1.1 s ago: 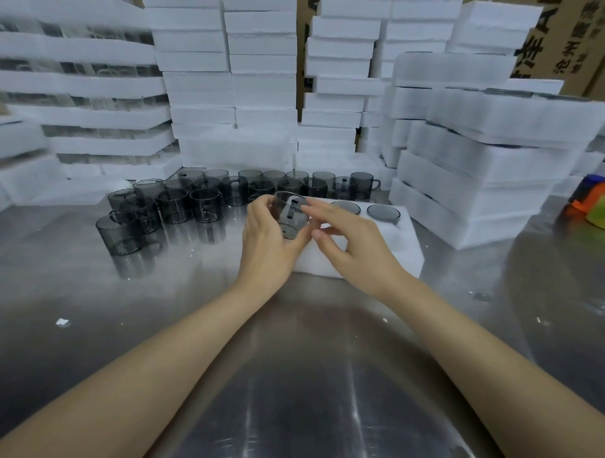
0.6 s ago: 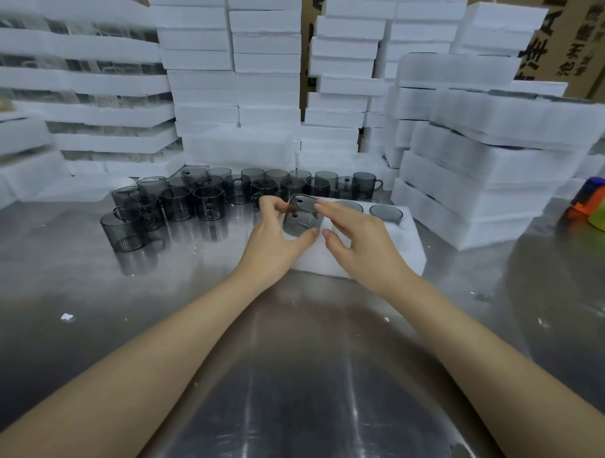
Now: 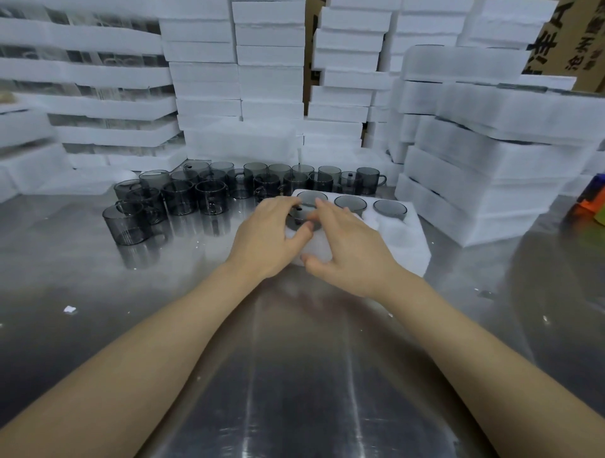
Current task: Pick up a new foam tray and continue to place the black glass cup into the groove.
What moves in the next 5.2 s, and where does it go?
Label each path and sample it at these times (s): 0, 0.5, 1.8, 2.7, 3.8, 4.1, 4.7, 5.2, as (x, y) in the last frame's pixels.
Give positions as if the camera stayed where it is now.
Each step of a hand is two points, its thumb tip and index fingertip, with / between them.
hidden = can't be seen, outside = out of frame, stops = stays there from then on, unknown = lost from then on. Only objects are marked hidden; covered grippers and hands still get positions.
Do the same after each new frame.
smoky black glass cup: (212, 197) (214, 195) (346, 206) (336, 209) (313, 215) (384, 188) (351, 205) (341, 218)
left hand: (311, 219)/(302, 197) (215, 203)/(200, 181) (300, 210)/(305, 200) (305, 207)/(308, 170) (328, 216)/(320, 195) (239, 196)/(241, 183) (269, 211)/(286, 211) (262, 218)/(270, 216)
right hand: (307, 253)/(309, 214) (304, 247)/(292, 208) (320, 222)/(352, 163) (329, 226)/(333, 179) (324, 215)/(300, 207) (359, 201)/(388, 166) (324, 213)/(341, 191) (328, 217)/(342, 209)

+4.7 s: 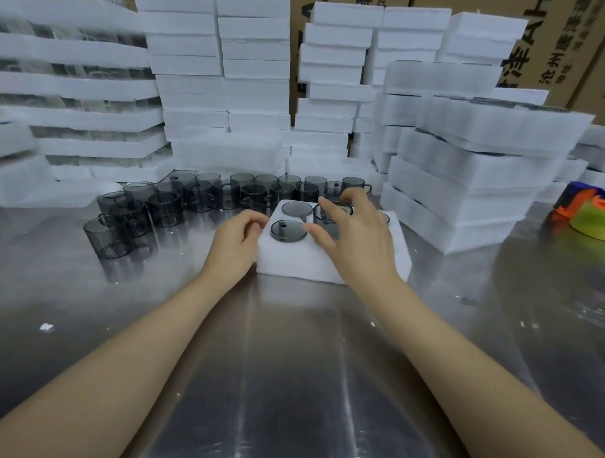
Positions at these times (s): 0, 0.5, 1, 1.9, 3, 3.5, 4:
smoky black glass cup: (330, 217) (321, 230) (327, 236) stops
smoky black glass cup: (253, 197) (253, 197) (253, 197) (253, 213) (332, 216) (373, 224) (369, 240)
left hand: (253, 222)/(270, 222) (248, 229)/(256, 227) (245, 214)/(248, 212) (252, 223)/(243, 219) (296, 226)/(298, 197) (317, 243)/(302, 237) (323, 242)/(299, 238)
right hand: (307, 224)/(324, 202) (311, 228)/(325, 220) (294, 266)/(320, 215) (299, 250)/(319, 227) (320, 237)/(330, 184) (360, 228)/(370, 208) (351, 238)/(362, 216)

